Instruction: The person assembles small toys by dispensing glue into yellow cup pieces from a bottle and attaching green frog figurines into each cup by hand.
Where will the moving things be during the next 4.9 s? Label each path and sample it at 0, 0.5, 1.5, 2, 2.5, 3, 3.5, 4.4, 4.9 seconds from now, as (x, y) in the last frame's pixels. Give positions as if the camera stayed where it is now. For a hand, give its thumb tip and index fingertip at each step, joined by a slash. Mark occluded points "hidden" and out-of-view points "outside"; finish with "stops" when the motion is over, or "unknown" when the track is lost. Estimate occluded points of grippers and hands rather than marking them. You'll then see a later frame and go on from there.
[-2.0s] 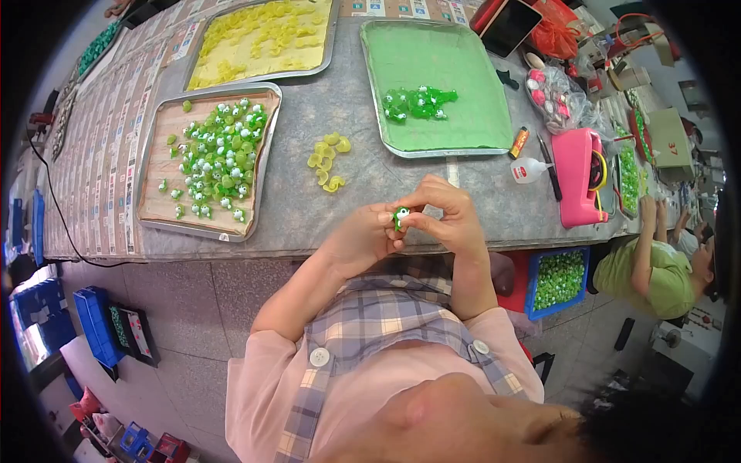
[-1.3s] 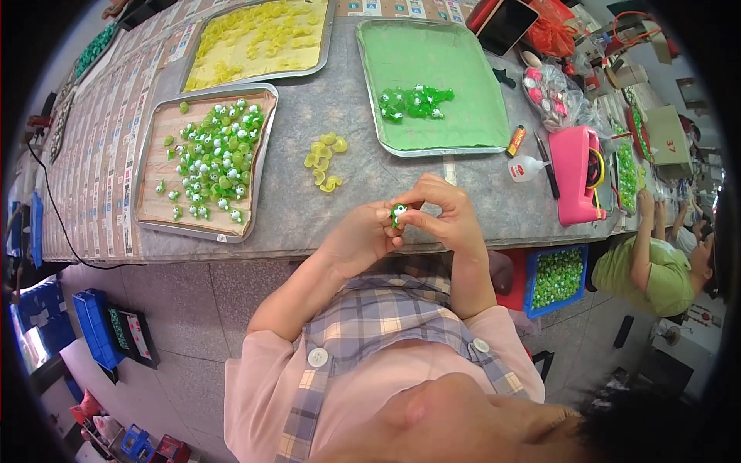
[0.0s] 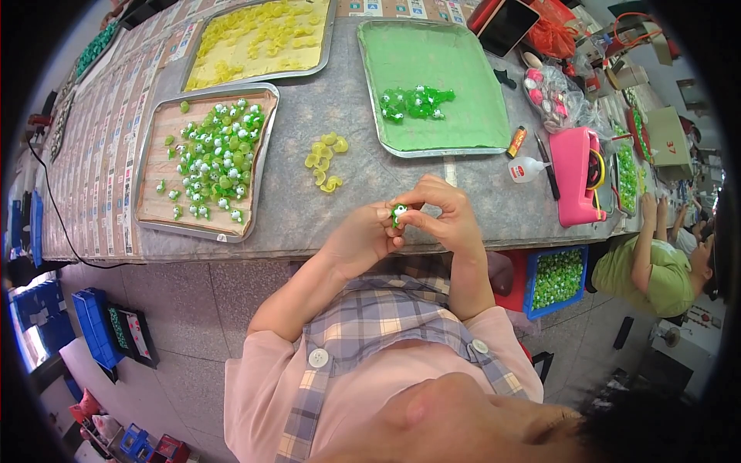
green frog figurine: (397, 215) (384, 195) (388, 174) (391, 174) (390, 174) (389, 175) (378, 171) (366, 173) (359, 175)
right hand: (401, 217)/(399, 202) (429, 197)/(412, 170) unknown

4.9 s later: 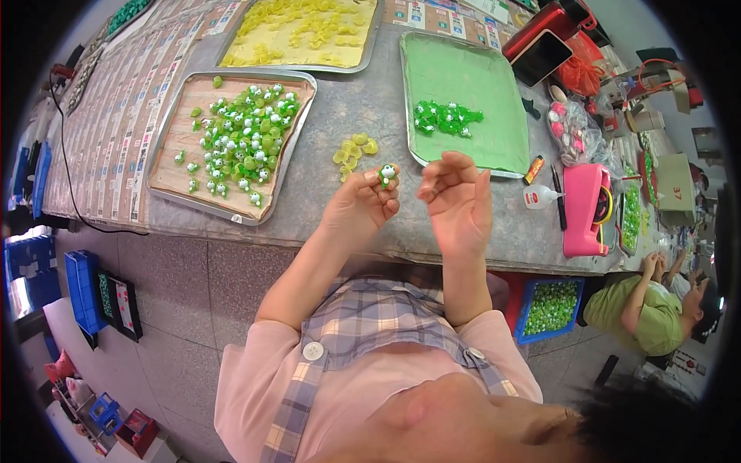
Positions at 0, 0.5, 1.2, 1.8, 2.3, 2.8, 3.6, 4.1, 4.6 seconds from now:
green frog figurine: (387, 176) (406, 193) (413, 203) (415, 206) (413, 203) (425, 204) (435, 190) stops
left hand: (374, 171)/(389, 171) (396, 187)/(412, 183) (399, 192)/(418, 195) (404, 202)/(422, 196) (410, 218)/(409, 190) (407, 215)/(405, 187) (355, 192)/(352, 178) (352, 188)/(352, 173) (353, 180)/(355, 168)
right hand: (485, 171)/(443, 155) (401, 210)/(418, 177) (405, 215)/(418, 188) (408, 216)/(421, 193) (407, 216)/(414, 191) (419, 221)/(423, 187) (435, 199)/(441, 177) (386, 197)/(385, 180) (375, 187)/(374, 173)

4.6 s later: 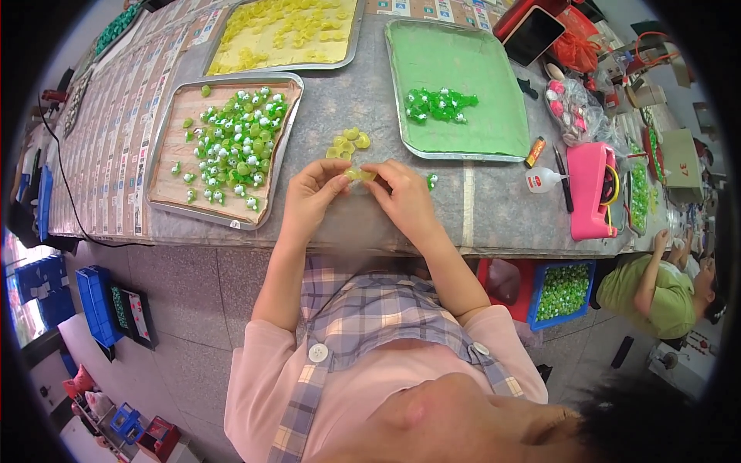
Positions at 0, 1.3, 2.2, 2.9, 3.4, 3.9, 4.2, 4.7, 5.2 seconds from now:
yellow cup piece: (352, 175) (368, 173) (371, 180) (378, 182) (375, 185) (377, 185) stops
white glue bottle: (541, 179) (541, 179) (448, 225) (434, 232) (441, 232) (439, 230) (438, 227) (436, 231) (461, 228)
left hand: (347, 178)/(348, 164) (352, 169)/(373, 157) (355, 176)/(374, 165) (359, 178)/(382, 167) (359, 177)/(382, 173) (357, 176)/(381, 177) (358, 176)/(382, 177) (363, 178)/(385, 178) (366, 179)/(385, 176)
right hand: (371, 182)/(368, 168) (540, 184)/(564, 184) (424, 231)/(457, 214) (411, 239)/(445, 220) (419, 236)/(453, 220) (419, 230)/(451, 217) (418, 227)/(449, 215) (418, 229)/(448, 217) (444, 228)/(475, 216)

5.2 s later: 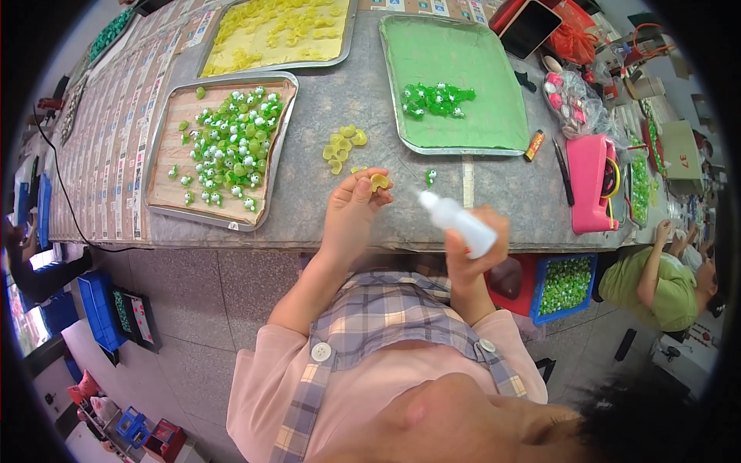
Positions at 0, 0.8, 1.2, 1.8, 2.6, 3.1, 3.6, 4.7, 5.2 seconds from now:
green frog figurine: (430, 177) (430, 177) (430, 177) (405, 185) (396, 191) (401, 202) (365, 189) hidden hidden
yellow cup piece: (379, 182) (346, 159) (366, 171) (390, 185) (396, 187) (399, 197) (362, 185) hidden hidden
white glue bottle: (461, 225) (550, 174) stops
yellow cup piece: (336, 168) (336, 168) (336, 168) (336, 168) (336, 168) (336, 168) (336, 168) (390, 204) (373, 179)
left hand: (364, 176)/(383, 173) (329, 157)/(349, 148) (348, 164)/(368, 158) (377, 177)/(394, 175) (393, 197)/(400, 177) (396, 203)/(404, 184) (363, 191)/(368, 174) (380, 193)/(396, 189) (365, 179)/(374, 164)
right hand: (443, 225)/(475, 211) (547, 173)/(560, 170) (444, 192)/(449, 177) (420, 195)/(420, 184) (410, 209)/(406, 196) (405, 212)/(414, 193) (383, 201)/(385, 181) (411, 212)/(401, 200) (551, 181)/(575, 183)

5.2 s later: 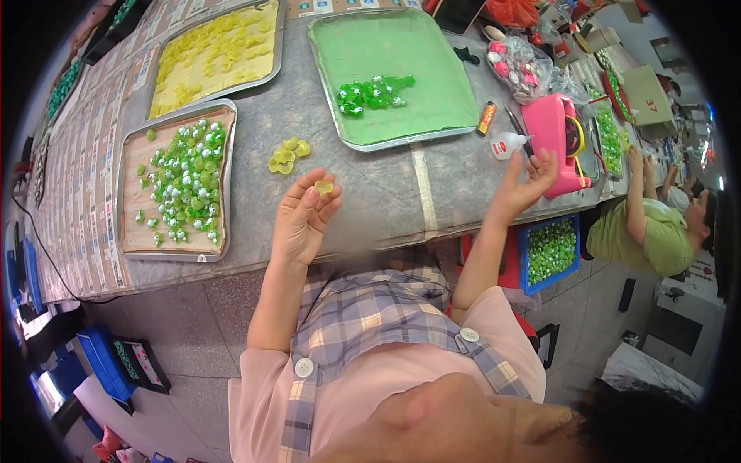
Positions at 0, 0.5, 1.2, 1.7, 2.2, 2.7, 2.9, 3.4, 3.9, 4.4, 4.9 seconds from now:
white glue bottle: (506, 145) (471, 161) (383, 241) (376, 244) (388, 232) (381, 234) (381, 235) (383, 230) (380, 234) (480, 156) (507, 153)
left hand: (314, 189)/(323, 172) (315, 196)/(323, 170) (308, 206)/(309, 179) (312, 205)/(313, 181) (303, 200)/(318, 185) (306, 198)/(322, 187) (306, 197)/(322, 186) (310, 197)/(328, 186) (314, 198)/(325, 184) (308, 197)/(321, 180) (303, 187)/(317, 174)
right hand: (510, 152)/(537, 149) (461, 161)/(467, 152) (362, 258)/(393, 221) (360, 255)/(389, 227) (373, 240)/(403, 213) (367, 240)/(397, 218) (369, 241)/(397, 218) (367, 233)/(394, 212) (366, 236)/(391, 217) (477, 159)/(487, 151) (501, 152)/(520, 146)

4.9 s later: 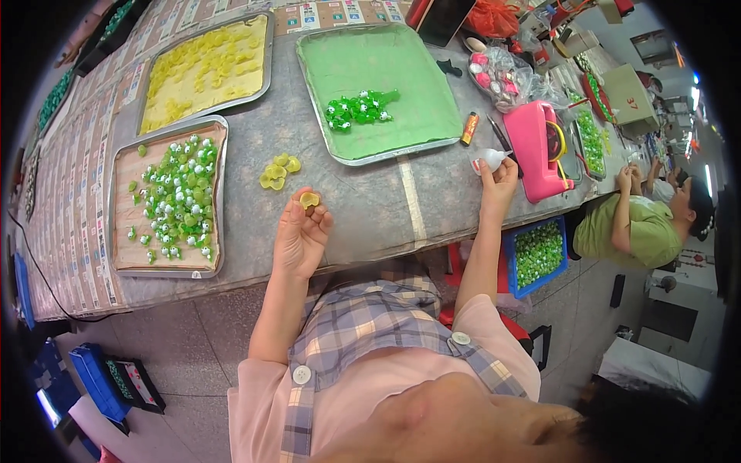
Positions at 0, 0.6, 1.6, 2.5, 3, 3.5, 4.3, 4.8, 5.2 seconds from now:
yellow cup piece: (309, 199) (304, 202) (323, 207) (330, 207) (330, 208) (324, 206) (329, 209) stops
green frog figurine: (383, 116) (383, 115) (326, 209) (333, 209) (334, 210) (329, 209) (330, 213) (327, 216) (333, 217)
left hand: (294, 203)/(306, 190) (289, 207)/(301, 191) (328, 219)/(321, 199) (329, 217)/(326, 198) (325, 214)/(324, 197) (321, 213)/(322, 198) (327, 216)/(322, 196) (331, 216)/(331, 199) (333, 216)/(329, 200)
right hand: (483, 160)/(501, 153) (388, 123)/(384, 114) (337, 217)/(336, 204) (341, 215)/(341, 191) (341, 215)/(337, 199) (338, 221)/(335, 201) (333, 224)/(337, 207) (339, 207)/(329, 206) (347, 201)/(323, 207)

